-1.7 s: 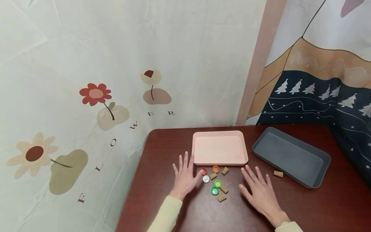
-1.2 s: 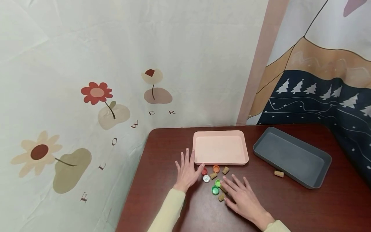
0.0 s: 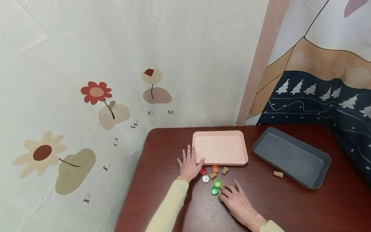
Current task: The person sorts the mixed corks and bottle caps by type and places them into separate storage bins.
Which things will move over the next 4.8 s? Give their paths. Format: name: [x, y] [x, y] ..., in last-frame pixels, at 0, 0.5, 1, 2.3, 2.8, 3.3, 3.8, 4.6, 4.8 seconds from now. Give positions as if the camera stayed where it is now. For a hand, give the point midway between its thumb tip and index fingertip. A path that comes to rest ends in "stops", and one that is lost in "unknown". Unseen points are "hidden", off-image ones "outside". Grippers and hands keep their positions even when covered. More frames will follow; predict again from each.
brown cork: [221, 197] [228, 191] [240, 176] [230, 153] [229, 155] stops
right hand: [216, 201] [224, 194] [236, 179] [225, 154] [222, 154] [221, 154] [221, 165] [217, 191] [216, 193]

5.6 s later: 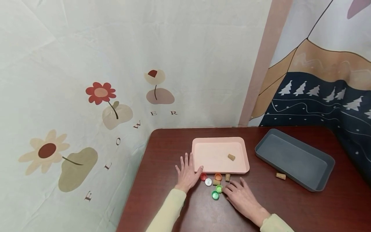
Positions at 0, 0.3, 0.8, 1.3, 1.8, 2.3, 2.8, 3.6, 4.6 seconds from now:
brown cork: [224, 191] [225, 191] [227, 188] [229, 180] [231, 166] [229, 158] stops
right hand: [219, 195] [219, 193] [221, 190] [222, 182] [226, 168] [223, 160] [219, 158] [217, 160] [226, 162]

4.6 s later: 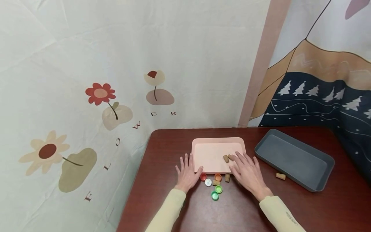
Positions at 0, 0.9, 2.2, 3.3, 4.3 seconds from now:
brown cork: [216, 183] [216, 183] [215, 182] [225, 170] [231, 162]
right hand: [225, 163] [211, 182] [207, 184] [219, 173] [226, 163]

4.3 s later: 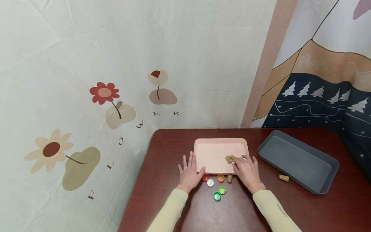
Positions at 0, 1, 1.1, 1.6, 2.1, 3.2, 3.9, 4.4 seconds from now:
brown cork: [234, 163] [234, 171] stops
right hand: [229, 163] [236, 164] [239, 165] [260, 169] [268, 177] [275, 179] [277, 179] [278, 181]

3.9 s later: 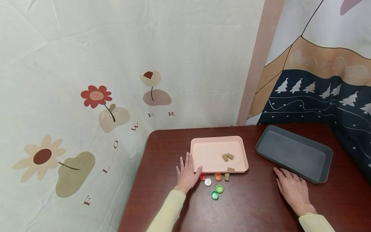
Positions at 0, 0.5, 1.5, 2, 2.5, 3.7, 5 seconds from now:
brown cork: [277, 174] [277, 175] [263, 168] [248, 161] [230, 156] [214, 158] [216, 159]
right hand: [273, 176] [274, 178] [259, 171] [244, 163] [226, 158] [207, 158] [216, 162]

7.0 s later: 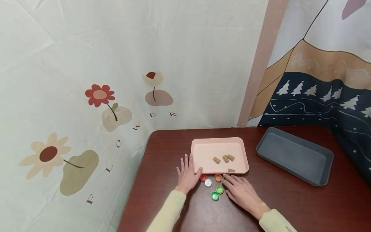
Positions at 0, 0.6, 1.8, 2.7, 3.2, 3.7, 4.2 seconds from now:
brown cork: [227, 178] [228, 178] [229, 179] [231, 178] [235, 172] [234, 163] [232, 160]
right hand: [219, 186] [223, 186] [225, 182] [227, 181] [230, 174] [229, 164] [224, 162]

